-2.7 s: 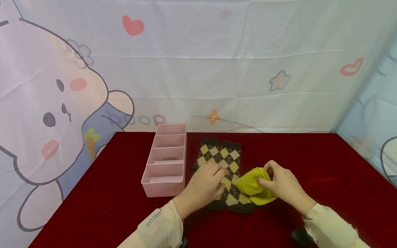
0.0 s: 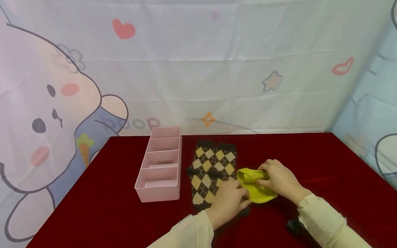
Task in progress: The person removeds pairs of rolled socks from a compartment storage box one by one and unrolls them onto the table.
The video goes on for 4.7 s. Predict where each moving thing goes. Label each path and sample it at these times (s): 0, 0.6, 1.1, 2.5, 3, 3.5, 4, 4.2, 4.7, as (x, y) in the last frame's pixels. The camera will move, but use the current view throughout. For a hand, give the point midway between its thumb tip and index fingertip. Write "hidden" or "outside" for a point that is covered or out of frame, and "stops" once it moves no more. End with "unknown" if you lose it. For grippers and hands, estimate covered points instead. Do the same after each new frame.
yellow sock with cartoon cuff: (255, 185) (254, 181) (254, 180) (254, 178) (253, 176) stops
yellow sock with cartoon cuff: (251, 187) (250, 182) (249, 182) (247, 179) (246, 177) stops
right hand: (253, 174) (249, 162) (250, 161) (248, 158) (248, 152) (248, 150) stops

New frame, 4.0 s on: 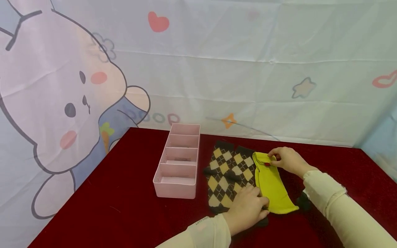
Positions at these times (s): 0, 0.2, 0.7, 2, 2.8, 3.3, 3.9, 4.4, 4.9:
yellow sock with cartoon cuff: (273, 184) (273, 184) (273, 184) (271, 180) (270, 180) (270, 181) (271, 178) (276, 176) (287, 177)
yellow sock with cartoon cuff: (265, 183) (265, 183) (264, 182) (260, 175) stops
left hand: (262, 204) (262, 205) (262, 204) (261, 204) (261, 204) (263, 203) (263, 199) (267, 198) (279, 200)
right hand: (263, 158) (263, 159) (264, 156) (263, 145) (262, 149) (263, 148) (267, 145) (272, 142) (283, 142)

